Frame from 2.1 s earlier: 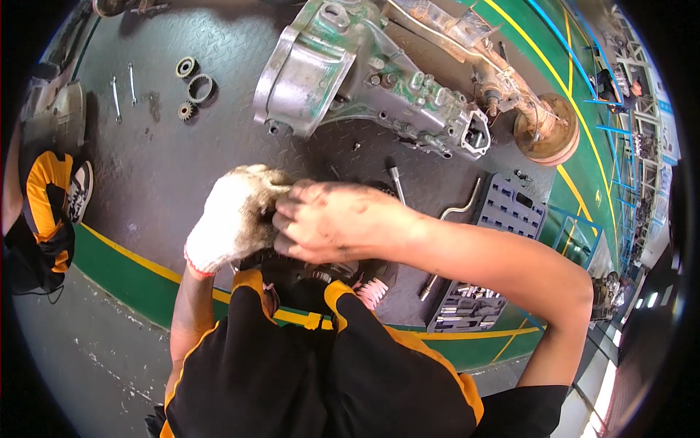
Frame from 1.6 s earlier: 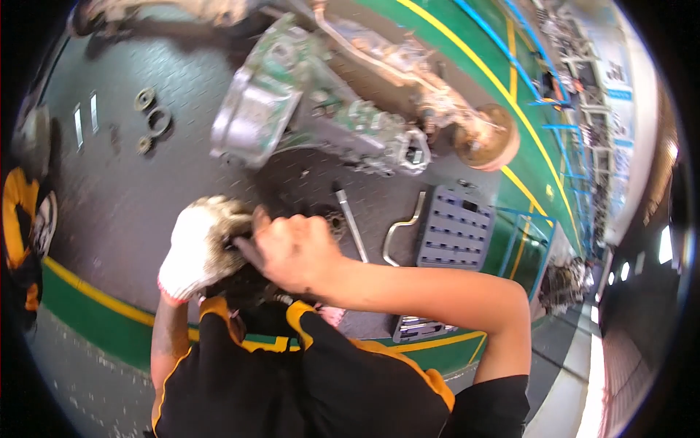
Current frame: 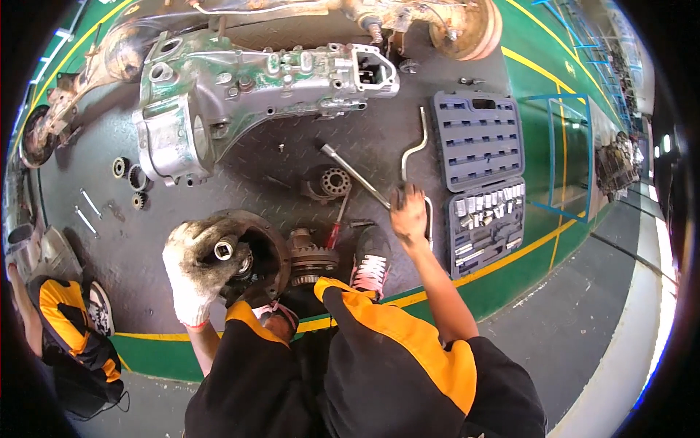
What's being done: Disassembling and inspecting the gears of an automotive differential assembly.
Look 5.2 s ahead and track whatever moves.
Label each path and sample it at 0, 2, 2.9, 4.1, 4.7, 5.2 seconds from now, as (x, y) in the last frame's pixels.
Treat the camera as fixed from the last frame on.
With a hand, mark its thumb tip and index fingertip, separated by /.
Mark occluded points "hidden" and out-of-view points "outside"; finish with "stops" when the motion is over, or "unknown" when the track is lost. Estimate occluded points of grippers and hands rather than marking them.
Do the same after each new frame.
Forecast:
differential carrier housing with pinion gear: (247, 258) (283, 275) (285, 275) (204, 259) (201, 264) (203, 271)
left hand: (241, 249)/(232, 225) (281, 231)/(275, 203) (275, 238)/(263, 232) (124, 255)/(140, 247) (168, 278)/(158, 256) (163, 296)/(159, 277)
right hand: (401, 195)/(407, 188) (266, 249)/(257, 222) (258, 234)/(250, 222) (223, 268)/(226, 231) (219, 275)/(218, 243) (218, 282)/(221, 240)

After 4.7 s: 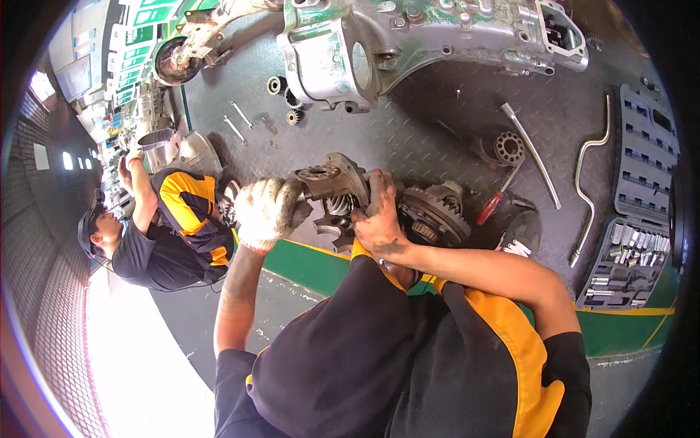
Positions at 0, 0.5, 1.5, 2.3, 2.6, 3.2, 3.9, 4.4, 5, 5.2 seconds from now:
chrome socket: hidden hidden (292, 192) (294, 188) (290, 191) (292, 188) (297, 184) (295, 180) (250, 181) hidden
left hand: (301, 200)/(295, 179) (291, 216)/(292, 197) (292, 196)/(287, 182) (287, 191)/(281, 178) (287, 204)/(285, 177) (283, 187)/(289, 189) (291, 176)/(288, 181) (300, 187)/(298, 169) (251, 169)/(257, 176) (292, 187)/(287, 184)

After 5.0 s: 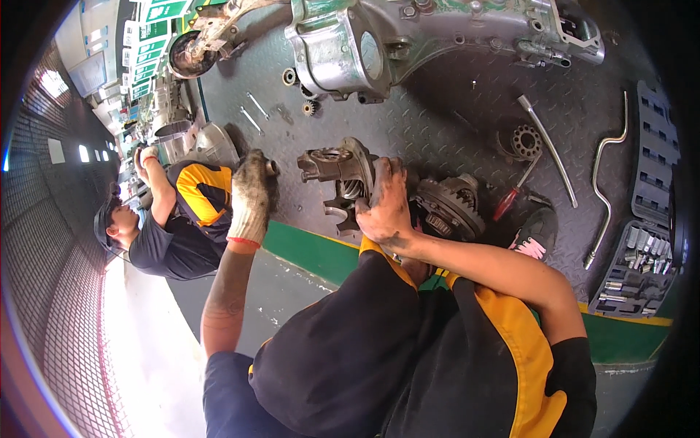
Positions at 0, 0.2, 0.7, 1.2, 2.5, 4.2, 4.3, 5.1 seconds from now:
differential carrier housing with pinion gear: (346, 182) (352, 180) (351, 178) (352, 182) (384, 194) (369, 153) stops
chrome socket: (270, 168) hidden hidden hidden hidden hidden hidden (356, 192)
semicircular bearing cap: (507, 141) (507, 141) (507, 141) (507, 141) (507, 141) (516, 144) (517, 140) (372, 180)
left hand: (271, 155)/(278, 163) (312, 175)/(308, 171) (316, 167)/(316, 143) (320, 167)/(315, 158) (326, 147)/(357, 141) (325, 164)/(338, 175) (317, 165)/(332, 185) (396, 200)/(402, 184)
right hand: (365, 198)/(379, 166) (368, 197)/(384, 164) (370, 193)/(395, 150) (371, 193)/(393, 152) (443, 178)/(432, 137) (529, 158)/(522, 143) (527, 156)/(522, 141) (386, 229)/(394, 204)

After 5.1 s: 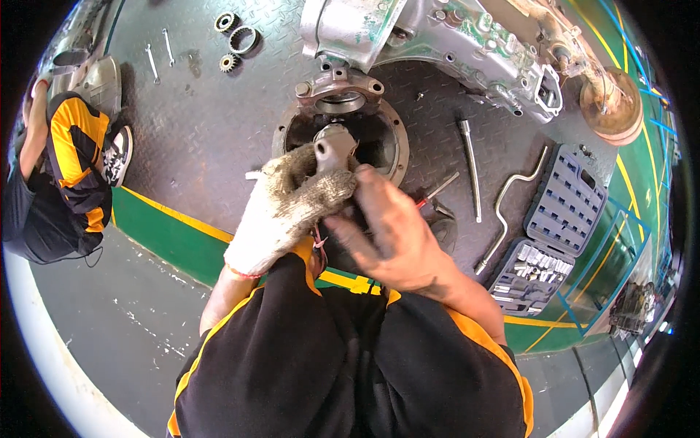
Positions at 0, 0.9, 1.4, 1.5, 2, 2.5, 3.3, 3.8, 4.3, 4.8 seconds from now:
semicircular bearing cap: (335, 159) (321, 194) (325, 181) (328, 171) (335, 169) (342, 168) (336, 166) (315, 159) (331, 166) (346, 173)
perforated bearing adjuster ring: hidden (386, 189) (396, 182) (378, 188) (382, 182) (382, 184) (374, 184) (335, 188) (396, 184) (407, 193)
left hand: (349, 188)/(346, 172) (277, 162)/(312, 146) (317, 164)/(334, 149) (326, 187)/(343, 150) (321, 166)/(332, 149) (316, 159)/(339, 146) (318, 168)/(330, 145) (306, 160)/(313, 120) (372, 173)/(378, 149) (389, 174)/(395, 146)
right hand: (333, 222)/(345, 193) (437, 186)/(402, 158) (399, 187)/(415, 154) (386, 190)/(388, 166) (371, 172)/(384, 153) (375, 173)/(394, 158) (370, 167)/(378, 152) (343, 224)/(346, 126) (382, 204)/(386, 159) (382, 195)/(397, 149)

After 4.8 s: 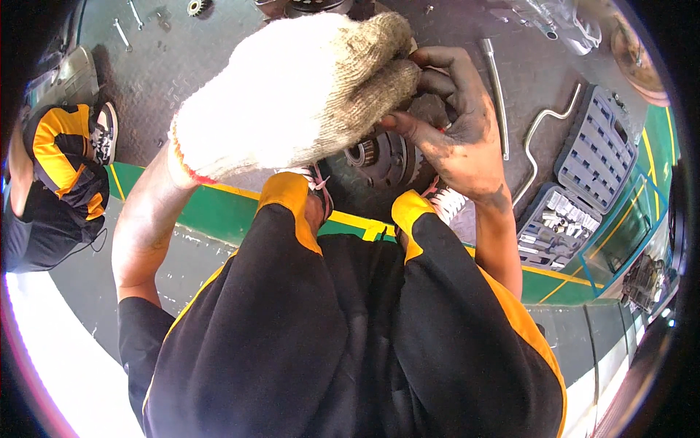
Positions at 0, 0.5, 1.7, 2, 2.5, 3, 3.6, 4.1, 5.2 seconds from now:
differential carrier housing with pinion gear: (321, 33) (321, 33) (321, 33) (321, 33) (321, 33) (307, 48) (305, 57) (305, 54) (317, 61)
semicircular bearing cap: (333, 88) (353, 96) (187, 105) (228, 119) (218, 121) stops
perforated bearing adjuster ring: (424, 114) (421, 106) (352, 125) (357, 128) (358, 136) (353, 147) (355, 147) (353, 137) (350, 135)
left hand: (396, 85)/(402, 50) (325, 67)/(356, 48) (171, 85)/(175, 75) (213, 106)/(215, 104) (217, 125)/(203, 114) (304, 159)/(302, 108) (310, 154)/(307, 112) (322, 163)/(318, 96) (323, 152)/(328, 109)
right hand: (390, 119)/(406, 59) (399, 122)/(403, 73) (393, 136)/(371, 106) (393, 141)/(365, 118) (394, 161)/(365, 122) (384, 174)/(365, 144) (384, 174)/(364, 143) (388, 169)/(360, 127) (397, 146)/(366, 116)

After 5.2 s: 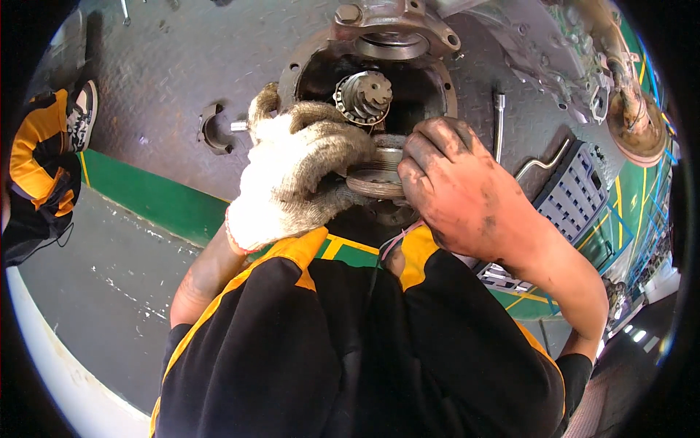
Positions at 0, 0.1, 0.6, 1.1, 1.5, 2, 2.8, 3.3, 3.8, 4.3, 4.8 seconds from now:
differential carrier housing with pinion gear: (367, 101) (368, 102) (371, 104) (375, 104) (367, 101) (375, 87) (371, 105) stops
perforated bearing adjuster ring: (381, 182) (381, 183) (384, 185) (393, 183) (372, 184) (382, 190) (398, 198) (389, 198) (389, 203) (385, 197) (390, 188)
left hand: (351, 194)/(368, 155) (352, 189)/(362, 143) (368, 190)/(365, 143) (371, 190)/(370, 145) (366, 191)/(358, 142) (370, 194)/(356, 147) (367, 199)/(360, 145) (363, 210)/(361, 155) (355, 212)/(364, 161) (358, 200)/(355, 153) (363, 206)/(362, 153)
right hand: (424, 200)/(400, 166) (418, 202)/(400, 171) (387, 213)/(387, 174) (407, 211)/(410, 186) (375, 214)/(373, 171) (311, 251)/(277, 182) (427, 219)/(418, 193) (416, 224)/(405, 201) (417, 231)/(404, 206) (417, 228)/(400, 200) (420, 217)/(402, 184)

